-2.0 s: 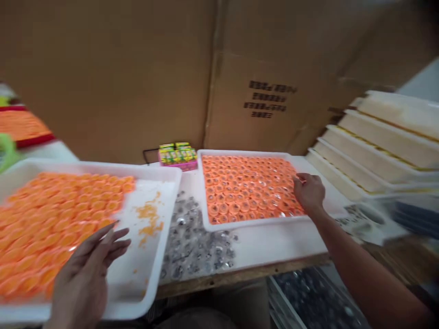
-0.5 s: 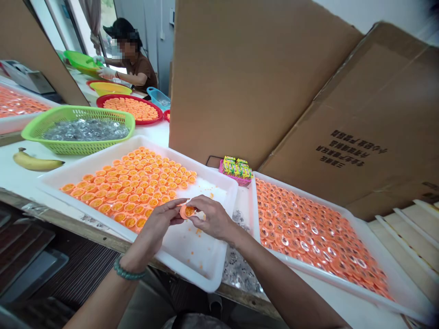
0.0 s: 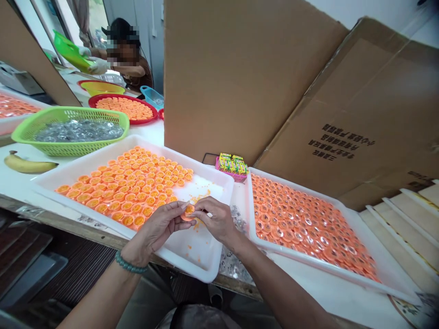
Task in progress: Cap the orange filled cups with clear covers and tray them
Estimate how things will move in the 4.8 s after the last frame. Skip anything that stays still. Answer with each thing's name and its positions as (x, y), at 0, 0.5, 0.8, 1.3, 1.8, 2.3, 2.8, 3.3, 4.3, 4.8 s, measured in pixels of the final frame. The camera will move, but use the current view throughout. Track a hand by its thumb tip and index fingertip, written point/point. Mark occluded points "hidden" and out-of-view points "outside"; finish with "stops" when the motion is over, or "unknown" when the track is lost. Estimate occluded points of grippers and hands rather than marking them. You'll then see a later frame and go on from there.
orange filled cup: (188, 213) (200, 217) (204, 221) (201, 218) (196, 216) (199, 216) (199, 222) (199, 216) (201, 217) (201, 219)
clear plastic cover: hidden hidden hidden hidden hidden (239, 226) (206, 217) (206, 216) (202, 215) (202, 217)
left hand: (187, 207)/(190, 207) (201, 219)/(201, 205) (208, 221)/(208, 217) (206, 217)/(205, 214) (201, 212)/(199, 210) (203, 214)/(200, 209) (207, 216)/(205, 216) (204, 211)/(204, 212) (203, 213)/(205, 212) (204, 221)/(208, 214)
right hand: (193, 213)/(192, 213) (205, 219)/(200, 207) (237, 244)/(230, 236) (234, 246)/(230, 243) (230, 232)/(224, 225) (239, 228)/(236, 227) (212, 226)/(206, 217) (208, 219)/(209, 213) (205, 216)/(205, 211) (205, 217)/(205, 212)

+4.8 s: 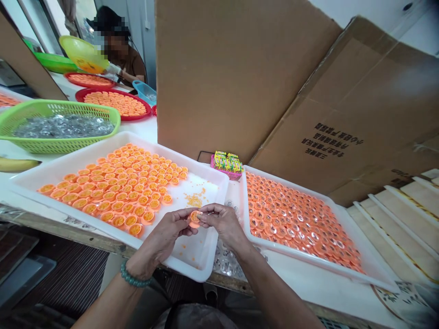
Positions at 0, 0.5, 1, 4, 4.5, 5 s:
left hand: (198, 221)/(202, 213) (201, 228)/(200, 218) (197, 219)/(192, 208) unknown
right hand: (199, 216)/(199, 211) (200, 221)/(198, 215) (199, 214)/(203, 211) (355, 232)/(351, 229) (190, 190)/(186, 190) (171, 187)/(175, 184)

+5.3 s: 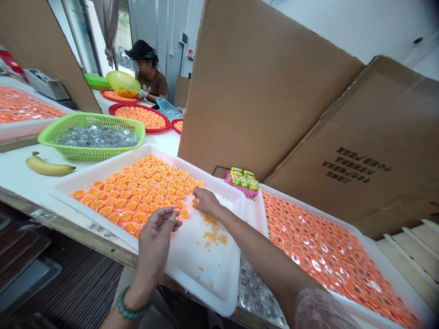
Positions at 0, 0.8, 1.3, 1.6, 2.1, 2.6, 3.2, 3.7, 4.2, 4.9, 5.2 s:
orange filled cup: (195, 201) (215, 238) (210, 240) (212, 240) (211, 239) (212, 239) (212, 238) (212, 239) (214, 240) (217, 238) (216, 236)
clear plastic cover: hidden hidden hidden hidden hidden hidden hidden (249, 260) (260, 271) (236, 247) (226, 240)
left hand: (176, 213)/(173, 210) (217, 237)/(217, 231) (219, 237)/(211, 230) (220, 235)/(212, 231) (220, 233)/(213, 230) (220, 232)/(211, 230) (221, 232)/(212, 229) (219, 233)/(212, 229) (222, 235)/(214, 230) (220, 236)/(217, 227) (218, 240)/(219, 226)
right hand: (195, 204)/(193, 197) (215, 247)/(218, 223) (246, 264)/(242, 267) (249, 264)/(246, 267) (250, 238)/(246, 239) (250, 239)/(246, 241) (252, 248)/(248, 247) (252, 265)/(249, 259) (264, 279)/(259, 270) (241, 248)/(240, 238) (228, 237)/(225, 230)

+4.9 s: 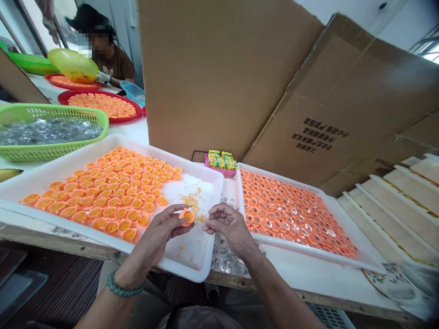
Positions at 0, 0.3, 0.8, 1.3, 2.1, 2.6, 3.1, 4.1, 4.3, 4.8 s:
orange filled cup: (187, 218) (186, 215) (184, 213) (185, 216) (187, 221) (195, 226) hidden hidden hidden hidden
clear plastic cover: (205, 222) (197, 217) (187, 213) (186, 214) (188, 219) (196, 225) hidden hidden hidden hidden
left hand: (189, 214)/(188, 207) (187, 218)/(189, 206) (186, 212)/(191, 205) (186, 213)/(192, 208) (194, 222)/(190, 203) (201, 229)/(189, 202) (199, 227)/(193, 213) (176, 212)/(180, 211) (181, 221)/(187, 226) (169, 211)/(176, 213)
right hand: (209, 222)/(211, 213) (197, 214)/(197, 209) (189, 212)/(187, 208) (191, 212)/(188, 207) (192, 219)/(191, 211) (195, 225)/(194, 223) unknown

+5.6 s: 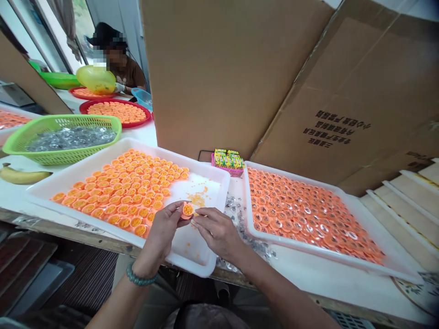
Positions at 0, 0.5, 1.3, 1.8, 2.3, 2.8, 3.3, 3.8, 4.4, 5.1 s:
orange filled cup: (187, 211) (189, 214) (190, 218) (186, 214) (188, 215) (189, 215) (189, 214) (189, 213) (193, 213) (196, 215)
clear plastic cover: hidden hidden hidden hidden hidden (233, 214) (199, 219) (198, 214) (203, 213) (196, 211)
left hand: (187, 206)/(189, 203) (186, 208)/(190, 204) (194, 215)/(196, 213) (188, 214)/(188, 207) (188, 211)/(189, 206) (190, 212)/(190, 208) (193, 210)/(189, 207) (193, 208)/(189, 206) (197, 210)/(194, 204) (199, 214)/(199, 207)
right hand: (198, 223)/(189, 217) (197, 225)/(191, 219) (200, 219)/(191, 220) (212, 226)/(210, 224) (231, 204)/(227, 203) (232, 219)/(231, 214) (199, 225)/(197, 217) (200, 218)/(200, 215) (204, 214)/(203, 212) (197, 208)/(195, 208)

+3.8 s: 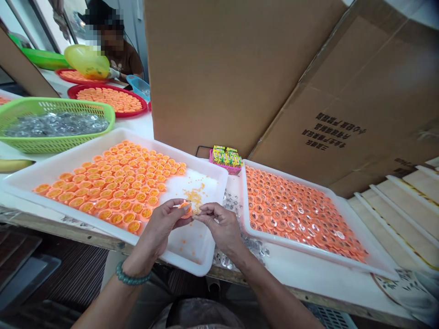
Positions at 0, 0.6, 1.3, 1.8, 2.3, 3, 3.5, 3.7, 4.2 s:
orange filled cup: (186, 210) (190, 210) (193, 212) (189, 213) (191, 214) (271, 221) (264, 225) hidden hidden
clear plastic cover: (196, 212) (201, 211) (194, 209) (189, 211) (191, 212) (272, 220) (264, 225) hidden hidden
left hand: (191, 205)/(187, 203) (195, 208)/(192, 201) (198, 212)/(197, 205) (195, 210)/(193, 206) (198, 215)/(190, 199) unknown
right hand: (199, 216)/(198, 213) (202, 212)/(201, 210) (195, 206)/(193, 206) (190, 219)/(188, 208) (199, 213)/(194, 201) (269, 216)/(274, 219) (263, 222)/(268, 228) (265, 218)/(269, 225) (164, 209)/(159, 205)

